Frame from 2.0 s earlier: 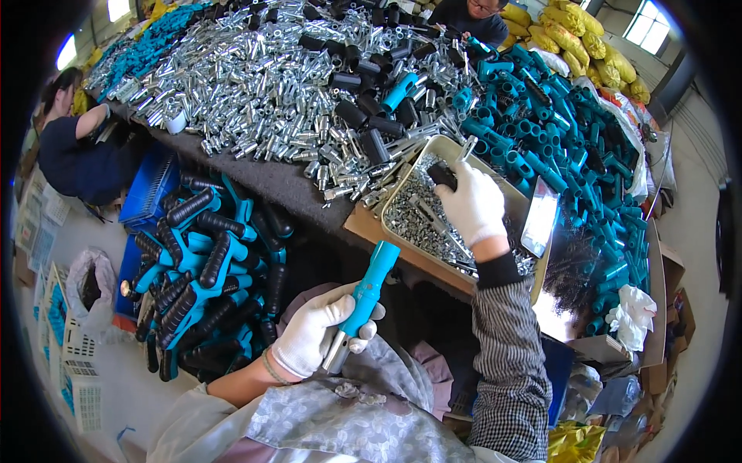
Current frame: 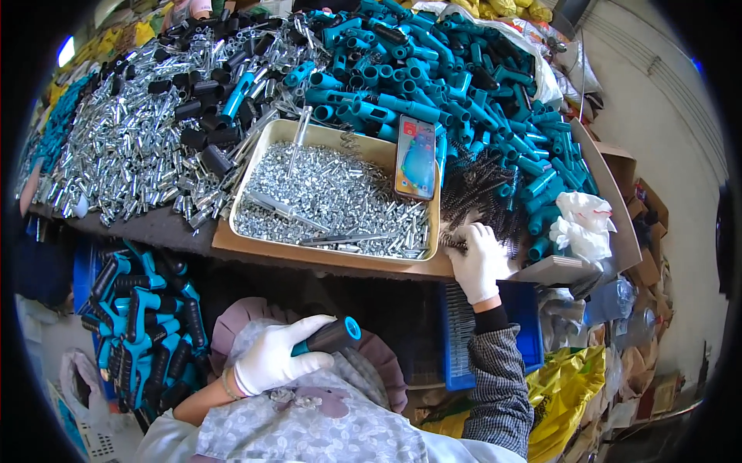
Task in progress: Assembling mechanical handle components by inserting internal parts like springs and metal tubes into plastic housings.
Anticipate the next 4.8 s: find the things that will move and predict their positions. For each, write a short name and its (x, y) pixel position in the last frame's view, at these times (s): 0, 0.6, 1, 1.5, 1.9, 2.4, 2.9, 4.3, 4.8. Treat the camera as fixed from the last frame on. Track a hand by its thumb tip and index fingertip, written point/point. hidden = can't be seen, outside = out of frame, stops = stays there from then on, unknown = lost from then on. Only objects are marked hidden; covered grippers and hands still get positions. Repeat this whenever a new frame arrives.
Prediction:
teal barrel housing with metal tube: (304, 345) (291, 343) (280, 338) (245, 336) (217, 317) (228, 304) (231, 284) (230, 346) (248, 351)
black plastic sleeve: (330, 337) (318, 330) (308, 327) (271, 322) (234, 301) (243, 291) (235, 281) (252, 328) (276, 338)
dark coil spring: hidden (459, 243) (355, 321) (300, 295) (260, 272) (263, 275) (246, 269) (284, 299) hidden
teal pistol handle with black grip: hidden hidden hidden hidden hidden hidden (341, 22) (352, 267) (344, 315)
left hand: (332, 365)/(330, 319) (322, 359)/(314, 314) (312, 355)/(307, 308) (275, 347)/(266, 299) (243, 327)/(238, 287) (253, 315)/(240, 278) (241, 297)/(240, 269) (266, 353)/(250, 305) (277, 368)/(273, 323)
right hand: (450, 246)/(459, 236) (454, 249)/(459, 241) (368, 321)/(368, 312) (272, 310)/(269, 291) (359, 60)/(361, 60) (334, 27)/(333, 30) (351, 46)/(355, 41) (348, 275)/(357, 235) (347, 343)/(344, 293)

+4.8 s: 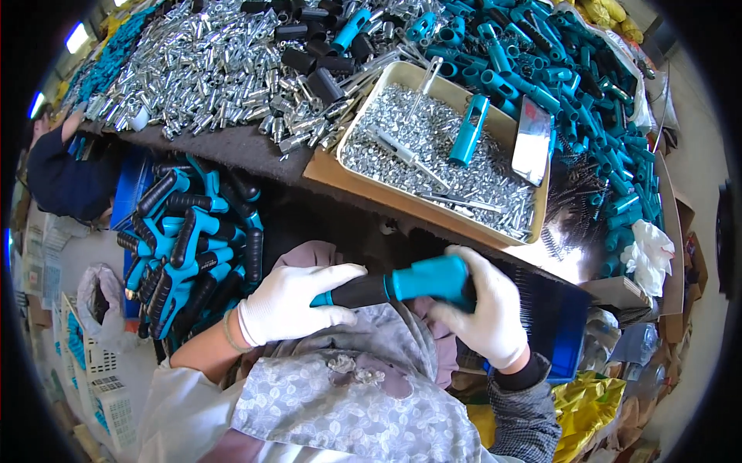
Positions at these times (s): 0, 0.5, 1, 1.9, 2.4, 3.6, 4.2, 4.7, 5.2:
teal barrel housing with metal tube: (322, 299) (294, 328) (326, 295) (325, 331) (313, 295) (304, 321) (297, 318) (295, 279) (301, 301)
black plastic sleeve: (359, 291) (348, 331) (364, 309) (365, 336) (346, 290) (335, 326) (332, 325) (350, 298) (331, 306)
teal pistol handle with black grip: (443, 281) (437, 298) (430, 331) (440, 387) (435, 331) (405, 342) (416, 305) (412, 329) (394, 327)
left hand: (350, 323)/(361, 273) (330, 343)/(347, 328) (338, 322)/(365, 285) (340, 341)/(356, 304) (327, 310)/(340, 268) (314, 347)/(331, 312) (307, 349)/(325, 330) (311, 285)/(337, 263) (300, 303)/(305, 293)
right hand: (438, 311)/(449, 258) (410, 335)/(385, 331) (409, 342)/(389, 303) (436, 282)/(407, 270) (446, 301)/(418, 279) (386, 355)/(384, 328) (391, 335)/(364, 327) (404, 326)/(369, 301) (379, 335)/(360, 301)

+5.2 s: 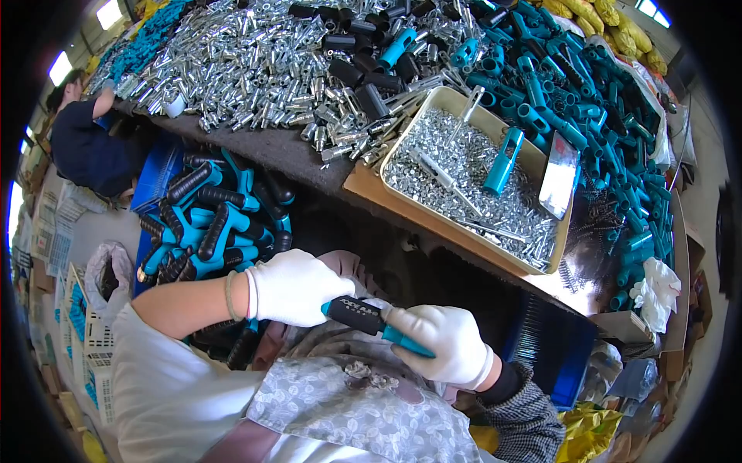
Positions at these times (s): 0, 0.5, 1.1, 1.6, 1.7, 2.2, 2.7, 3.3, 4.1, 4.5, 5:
teal barrel housing with metal tube: (327, 307) (323, 280) (332, 317) (328, 292) (326, 330) (323, 280) (400, 285) (399, 309) (406, 318) (410, 323) (405, 325)
black plastic sleeve: (356, 315) (355, 284) (361, 320) (352, 291) (353, 337) (351, 292) (404, 323) hidden hidden hidden hidden
teal pistol handle with black grip: (417, 340) (443, 316) (418, 329) (407, 298) (430, 354) (413, 321) (414, 356) (467, 348) (478, 345) stops
silver metal nozzle fitting: hidden hidden hidden hidden hidden hidden hidden (348, 256) (346, 273) (356, 290) (354, 291)
left hand: (327, 308)/(332, 299) (319, 285)/(325, 271) (335, 321)/(343, 309) (352, 304)/(350, 286) (341, 338)/(349, 323) (334, 278)/(346, 266) (351, 124)/(343, 120) (356, 259)/(361, 259) (352, 296)/(358, 279) (355, 305)/(372, 295) (362, 311)/(373, 288)
right hand: (401, 347)/(389, 313) (508, 310)/(473, 258) (438, 328)/(435, 306) (427, 346)/(409, 323) (487, 296)/(451, 282) (433, 306)/(403, 327) (386, 304)/(381, 272) (381, 314)/(385, 287) (388, 323)/(391, 298) (386, 327)/(390, 301) (384, 329)/(391, 304)

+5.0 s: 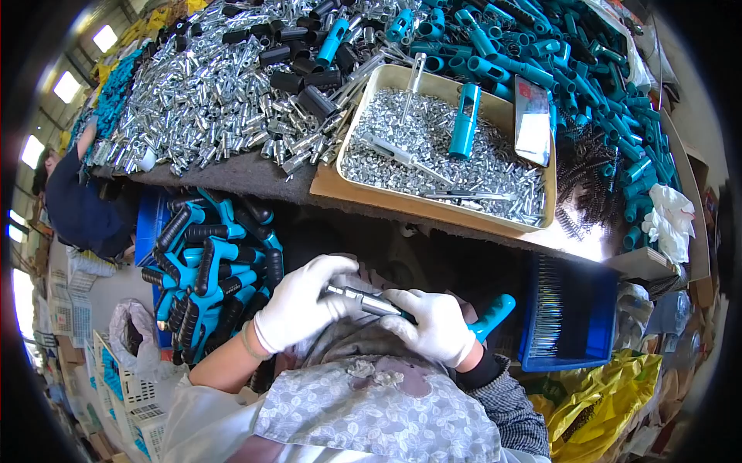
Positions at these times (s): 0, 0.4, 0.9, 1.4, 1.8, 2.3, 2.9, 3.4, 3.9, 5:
teal barrel housing with metal tube: (406, 315) (410, 314) (420, 299) hidden hidden hidden hidden hidden hidden hidden
teal pistol handle with black grip: (488, 321) (485, 320) (467, 307) (373, 303) (381, 305) (388, 297) hidden hidden hidden hidden
silver metal nozzle fitting: (342, 293) (359, 283) (379, 271) hidden hidden hidden hidden hidden hidden hidden
left hand: (356, 311)/(360, 286) (353, 308)/(364, 298) (364, 311)/(363, 266) (375, 312)/(385, 276) (382, 309)/(381, 282) (391, 300)/(387, 276) (397, 291)/(392, 277) (399, 289)/(393, 280) (402, 287)/(397, 270) (399, 286)/(393, 271)
right hand: (385, 323)/(388, 296) (385, 321)/(388, 294) (412, 311)/(402, 299) (412, 258)/(409, 256) (392, 244)/(393, 239) (394, 245)/(396, 239) (392, 254)/(395, 251) (393, 261)/(390, 253) (395, 248)/(398, 240) (392, 248)/(392, 245)

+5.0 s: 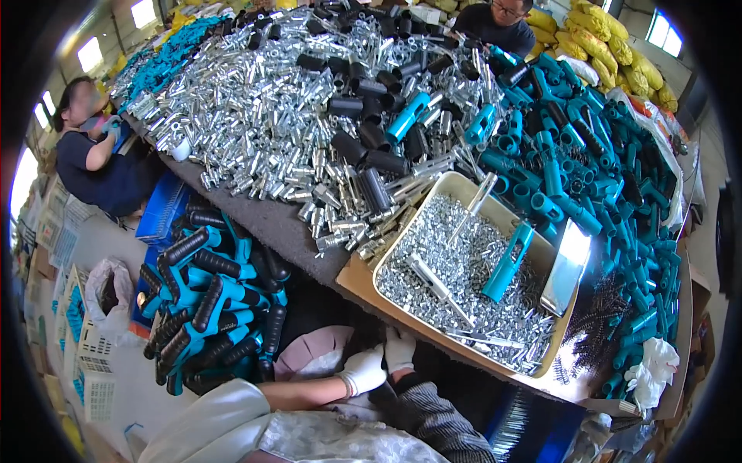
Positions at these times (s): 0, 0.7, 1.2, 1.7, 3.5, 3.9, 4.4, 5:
left hand: (386, 366)/(385, 350) (388, 374)/(398, 361) (384, 368)/(383, 354) (391, 365)/(390, 358) (405, 372)/(400, 351) (386, 369)/(398, 360) (390, 367)/(388, 353) (382, 371)/(382, 357)
right hand: (391, 328)/(392, 323) (403, 334)/(405, 322) (389, 330)/(396, 322) (395, 332)/(404, 325) (406, 330)/(404, 320) (397, 329)/(399, 313) (389, 334)/(389, 323) (381, 336)/(386, 328)

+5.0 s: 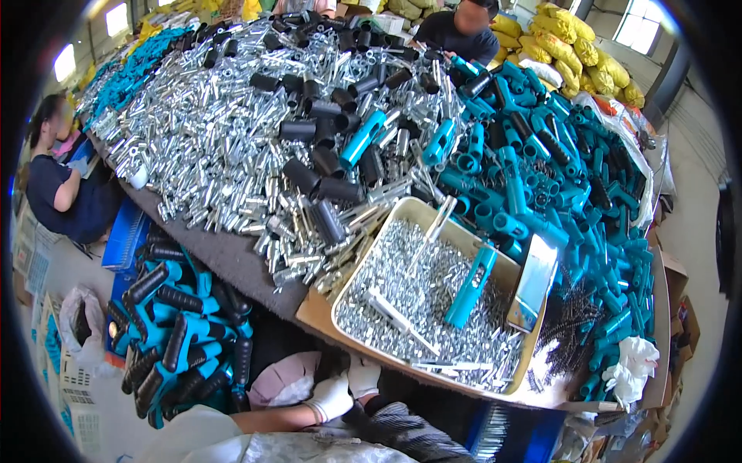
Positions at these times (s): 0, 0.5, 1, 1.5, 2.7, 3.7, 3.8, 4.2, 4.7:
teal pistol handle with black grip: hidden hidden hidden hidden hidden hidden hidden (327, 377) (118, 438)
left hand: (349, 389)/(347, 375) (353, 384)/(346, 367) (353, 377)/(352, 371) (347, 380)/(348, 376) (352, 377)/(348, 373) (355, 379)/(353, 374) (356, 378)/(354, 377) (324, 398)/(327, 364) outside/(98, 423)
right hand: (344, 355)/(347, 346) (342, 347)/(343, 335) (347, 345)/(352, 335) (341, 341)/(343, 337) (342, 350)/(344, 342) (353, 337)/(355, 325) (352, 335)/(356, 325) (401, 352)/(397, 346) (388, 366)/(382, 363)

